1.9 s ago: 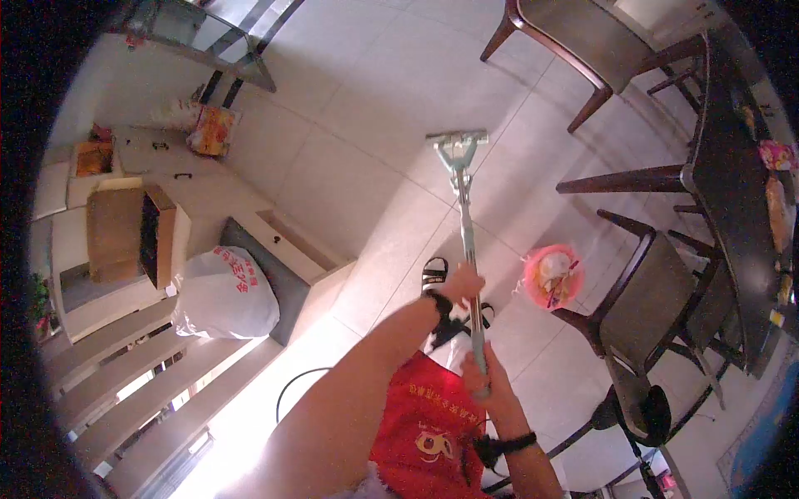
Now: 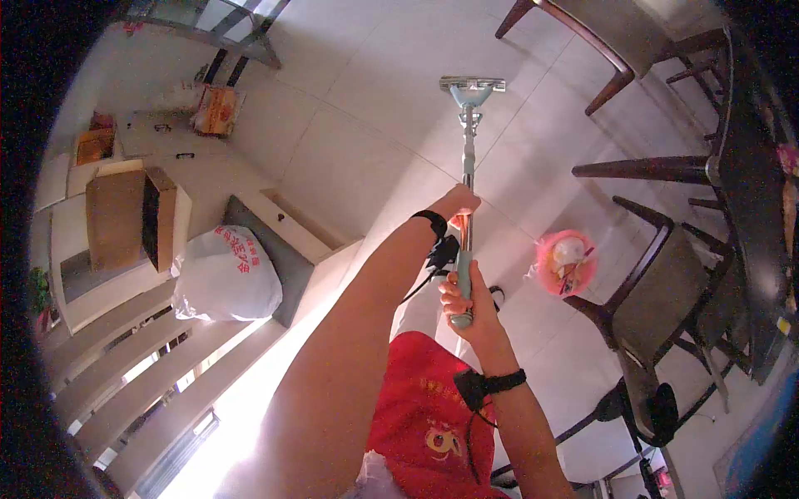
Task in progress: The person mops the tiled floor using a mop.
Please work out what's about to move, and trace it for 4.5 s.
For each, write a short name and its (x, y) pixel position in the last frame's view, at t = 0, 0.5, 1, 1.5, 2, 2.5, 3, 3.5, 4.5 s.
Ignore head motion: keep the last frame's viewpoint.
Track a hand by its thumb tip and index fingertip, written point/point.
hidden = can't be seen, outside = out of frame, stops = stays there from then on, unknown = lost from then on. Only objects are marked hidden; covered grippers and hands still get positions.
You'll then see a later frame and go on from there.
mint green sponge mop: (468, 181) (469, 305) (451, 173) (480, 122) (507, 273) (503, 263) (479, 137) (451, 208) (395, 331)
left hand: (474, 211)/(468, 215) (485, 349)/(480, 346) (477, 203)/(464, 206) (492, 158)/(486, 159) (503, 331)/(499, 327) (511, 297)/(497, 298) (479, 159)/(473, 165) (461, 248)/(453, 251) (440, 340)/(428, 339)
right hand: (476, 265)/(458, 280) (499, 418)/(486, 435) (489, 283)/(475, 303) (518, 197)/(505, 209) (520, 404)/(504, 416) (522, 392)/(506, 406) (493, 219)/(479, 230) (482, 315)/(471, 333) (454, 424)/(444, 439)

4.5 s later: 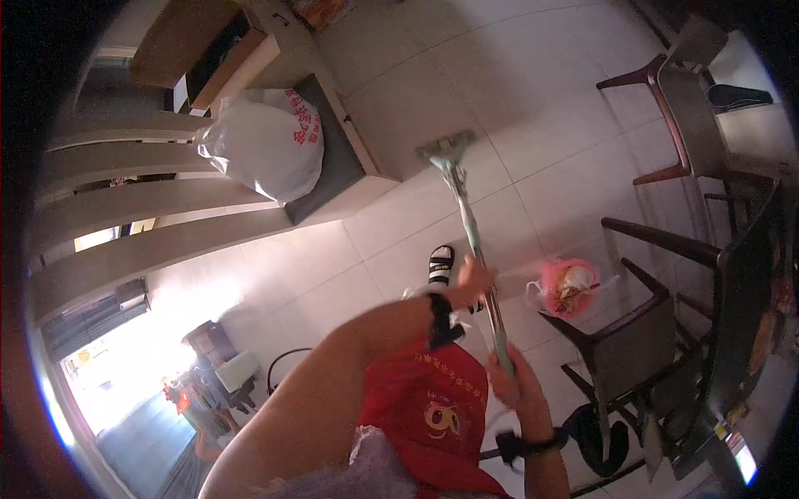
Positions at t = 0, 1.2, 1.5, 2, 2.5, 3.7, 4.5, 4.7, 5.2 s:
mint green sponge mop: (473, 235) (535, 365) (566, 369) (611, 242) (593, 245) (544, 324) (535, 253) (519, 302) (509, 392)
left hand: (495, 270)/(479, 267) (530, 394)/(527, 390) (561, 395)/(548, 390) (586, 268)/(583, 257) (570, 260)/(557, 254) (521, 351)/(518, 347) (506, 277)/(507, 271) (492, 330)/(493, 324) (491, 416)/(493, 410)
right hand: (513, 347)/(497, 362) (554, 452)/(542, 459) (565, 467)/(559, 470) (590, 333)/(587, 333) (576, 323)/(566, 324) (508, 413)/(496, 421) (523, 344)/(508, 355) (511, 402)/(498, 412) (487, 481)/(483, 486)

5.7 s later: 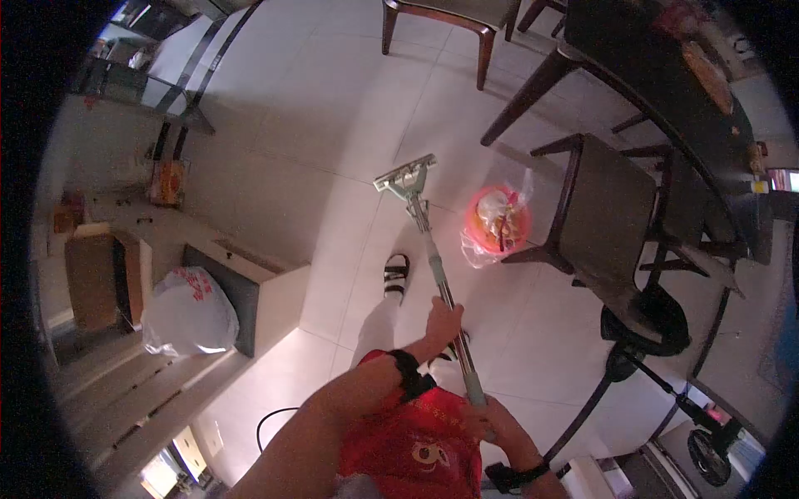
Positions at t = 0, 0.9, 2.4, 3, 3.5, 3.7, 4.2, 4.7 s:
mint green sponge mop: (438, 268) (413, 174) (429, 346) (394, 354) (527, 409) (542, 414) (491, 384) (426, 322)
left hand: (459, 315)/(446, 306) (426, 205)/(418, 215) (443, 364)/(431, 362) (409, 354)/(405, 361) (526, 413)/(522, 412) (543, 428)/(539, 425) (505, 392)/(495, 393) (436, 313)/(432, 317)
right hand: (466, 409)/(471, 408) (419, 270)/(427, 276) (448, 457)/(449, 462) (429, 432)/(419, 444) (566, 498)/(562, 489) outside/(572, 497) (538, 487)/(528, 483) (453, 406)/(459, 408)

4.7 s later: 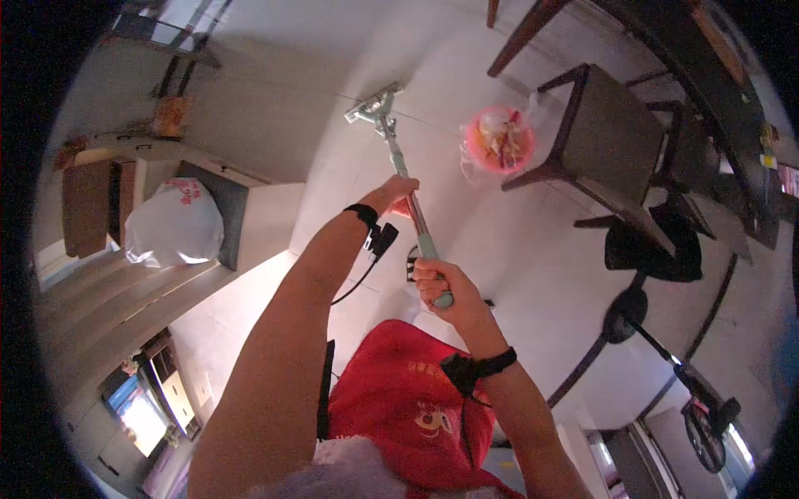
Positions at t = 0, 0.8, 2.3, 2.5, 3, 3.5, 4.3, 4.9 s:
mint green sponge mop: (403, 177) (490, 309) (385, 269) (354, 236) (366, 255) (514, 311) (564, 362) (509, 387)
left hand: (419, 186)/(414, 192) (489, 326)/(485, 323) (419, 282)/(418, 287) (378, 241)/(379, 245) (389, 279)/(387, 278) (513, 328)/(510, 323) (555, 380)/(552, 378) (508, 389)/(505, 387)
right hand: (426, 263)/(434, 269) (512, 426)/(510, 424) (451, 385)/(461, 375) (405, 331)/(410, 329) (415, 345)/(411, 351) (578, 418)/(578, 398) (584, 475)/(589, 452) outside/(527, 485)

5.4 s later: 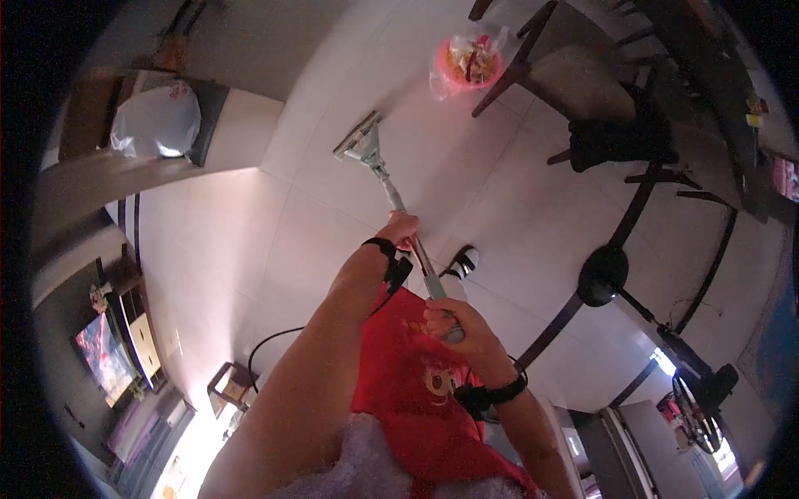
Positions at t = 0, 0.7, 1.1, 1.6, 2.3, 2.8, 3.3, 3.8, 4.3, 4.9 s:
mint green sponge mop: (399, 210) (536, 320) (517, 301) (274, 97) outside outside outside outside outside outside
left hand: (416, 224)/(414, 229) (533, 346)/(532, 344) (519, 315)/(513, 318) (333, 128)/(326, 136) outside outside outside outside outside outside
right hand: (440, 329)/(437, 312) (562, 443)/(567, 422) (536, 439)/(543, 415) (236, 166)/(230, 178) unknown

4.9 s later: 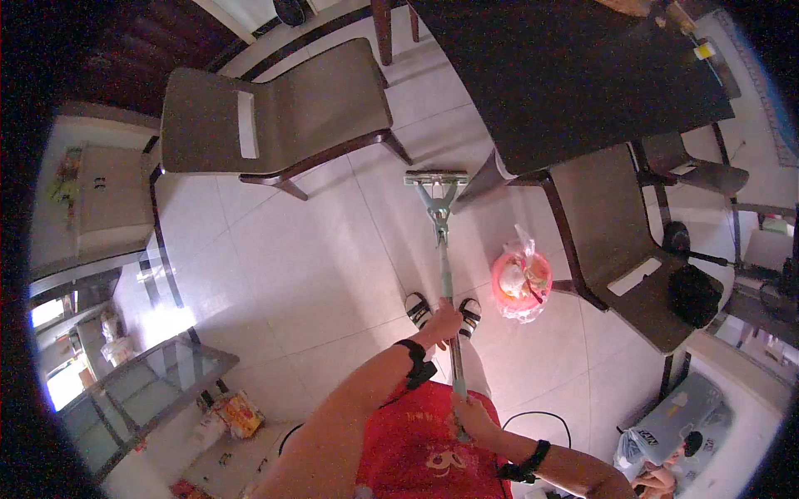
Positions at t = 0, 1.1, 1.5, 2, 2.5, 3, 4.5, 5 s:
mint green sponge mop: (447, 284) (478, 317) (448, 221) (415, 205) (418, 248) (409, 271) (415, 194) (424, 167)
left hand: (457, 325)/(453, 324) (490, 344)/(482, 338) (461, 251)/(452, 246) (416, 253)/(415, 250) (419, 291)/(416, 287) (414, 310)/(410, 309) (427, 234)/(428, 232) (435, 190)/(434, 183)
right hand: (453, 396)/(454, 410) (490, 450)/(503, 441) (434, 344)/(439, 348) (396, 291)/(378, 302) (394, 339)/(377, 354) (385, 365)/(367, 384) (395, 256)/(373, 265) (392, 218)/(372, 222)

